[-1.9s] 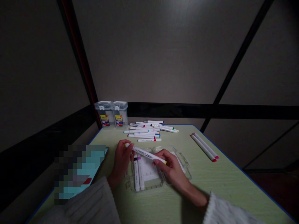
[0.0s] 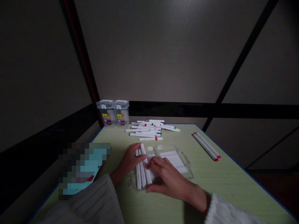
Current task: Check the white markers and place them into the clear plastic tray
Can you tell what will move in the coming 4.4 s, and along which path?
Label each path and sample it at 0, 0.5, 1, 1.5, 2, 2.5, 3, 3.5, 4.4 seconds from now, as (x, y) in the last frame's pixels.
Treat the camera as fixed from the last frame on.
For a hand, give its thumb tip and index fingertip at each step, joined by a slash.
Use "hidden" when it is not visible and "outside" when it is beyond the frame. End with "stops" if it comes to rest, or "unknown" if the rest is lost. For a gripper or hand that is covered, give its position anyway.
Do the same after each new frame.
white marker with yellow ends: (146, 164) (145, 162) (147, 161) (146, 160) (152, 148) (193, 136) (197, 141) (195, 141) (195, 141)
left hand: (144, 155)/(143, 144) (145, 155)/(143, 145) (144, 152)/(144, 146) (140, 156)/(145, 150) (140, 155)/(143, 148) (140, 154)/(142, 149) stops
right hand: (146, 196)/(144, 170) (146, 181)/(148, 170) (148, 179)/(154, 184) (147, 177)/(152, 182) (158, 161)/(160, 165) (196, 143)/(198, 147) (198, 146)/(201, 148) (191, 139)/(194, 140) (161, 140)/(161, 139)

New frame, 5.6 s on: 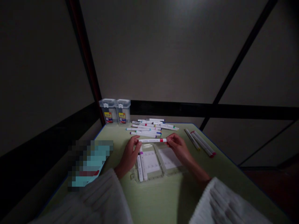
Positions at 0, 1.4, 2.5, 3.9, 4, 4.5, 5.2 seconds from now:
left hand: (140, 143)/(140, 138) (141, 145)/(141, 150) (139, 142)/(136, 154) (142, 145)/(141, 147) (142, 145)/(142, 147) (141, 143)/(142, 151) (142, 145)/(144, 145)
right hand: (166, 139)/(168, 141) (165, 141)/(167, 146) (163, 141)/(165, 146) stops

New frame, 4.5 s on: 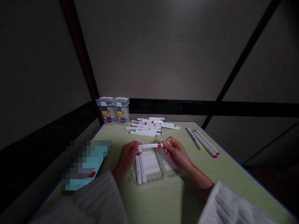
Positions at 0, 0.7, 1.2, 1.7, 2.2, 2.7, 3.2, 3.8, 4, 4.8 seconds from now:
left hand: (139, 143)/(140, 151) (140, 144)/(143, 145) (139, 142)/(142, 149) (141, 145)/(144, 145) (141, 144)/(144, 147) (141, 144)/(144, 148) (142, 146)/(146, 146) (141, 144)/(143, 149) (141, 144)/(142, 150) (143, 146)/(141, 153)

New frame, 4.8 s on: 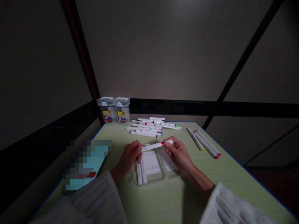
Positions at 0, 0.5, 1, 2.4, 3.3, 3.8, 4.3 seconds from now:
white marker with red band: (156, 146) (159, 150) (158, 152) (150, 146) (150, 144) (149, 146) (148, 148)
left hand: (144, 146)/(141, 153) (155, 166)/(154, 154) (150, 151)/(150, 143) (142, 141)/(135, 149) (140, 140)/(140, 146) (141, 140)/(135, 148) (136, 138)/(136, 149)
right hand: (164, 142)/(165, 144) (163, 145)/(162, 145) (157, 149)/(156, 159) (163, 143)/(163, 145) (163, 142)/(163, 146) (162, 144)/(164, 150) (160, 144)/(163, 151)

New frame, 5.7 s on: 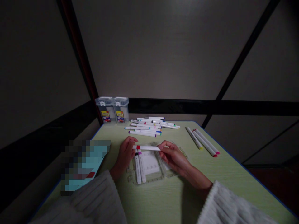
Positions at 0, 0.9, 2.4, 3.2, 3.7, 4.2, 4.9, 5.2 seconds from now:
left hand: (136, 139)/(136, 143) (136, 139)/(137, 140) (132, 136)/(129, 143) (132, 137)/(130, 142) (139, 142)/(130, 139) (141, 145)/(138, 146) stops
right hand: (158, 146)/(162, 150) (160, 143)/(161, 150) (154, 152)/(157, 154) (149, 170)/(152, 163) (151, 160)/(153, 156) (162, 141)/(163, 145) (162, 142)/(160, 143) (161, 142)/(160, 144)

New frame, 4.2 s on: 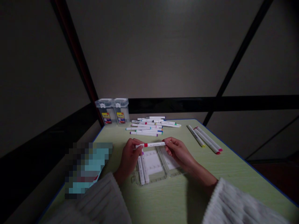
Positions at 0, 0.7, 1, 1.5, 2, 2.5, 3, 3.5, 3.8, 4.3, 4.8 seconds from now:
left hand: (143, 145)/(140, 147) (142, 145)/(142, 147) (141, 145)/(141, 146) (141, 145)/(142, 149) (141, 144)/(141, 149) (141, 144)/(140, 150) (139, 141)/(135, 150) (138, 141)/(135, 150) (138, 141)/(135, 150) (138, 141)/(136, 151) (138, 141)/(139, 147)
right hand: (164, 140)/(165, 145) (164, 142)/(162, 142) (163, 142)/(162, 144) (164, 140)/(166, 148) (164, 140)/(170, 153) (165, 139)/(172, 152) (161, 144)/(160, 143) (161, 143)/(162, 147) (161, 142)/(166, 152) stops

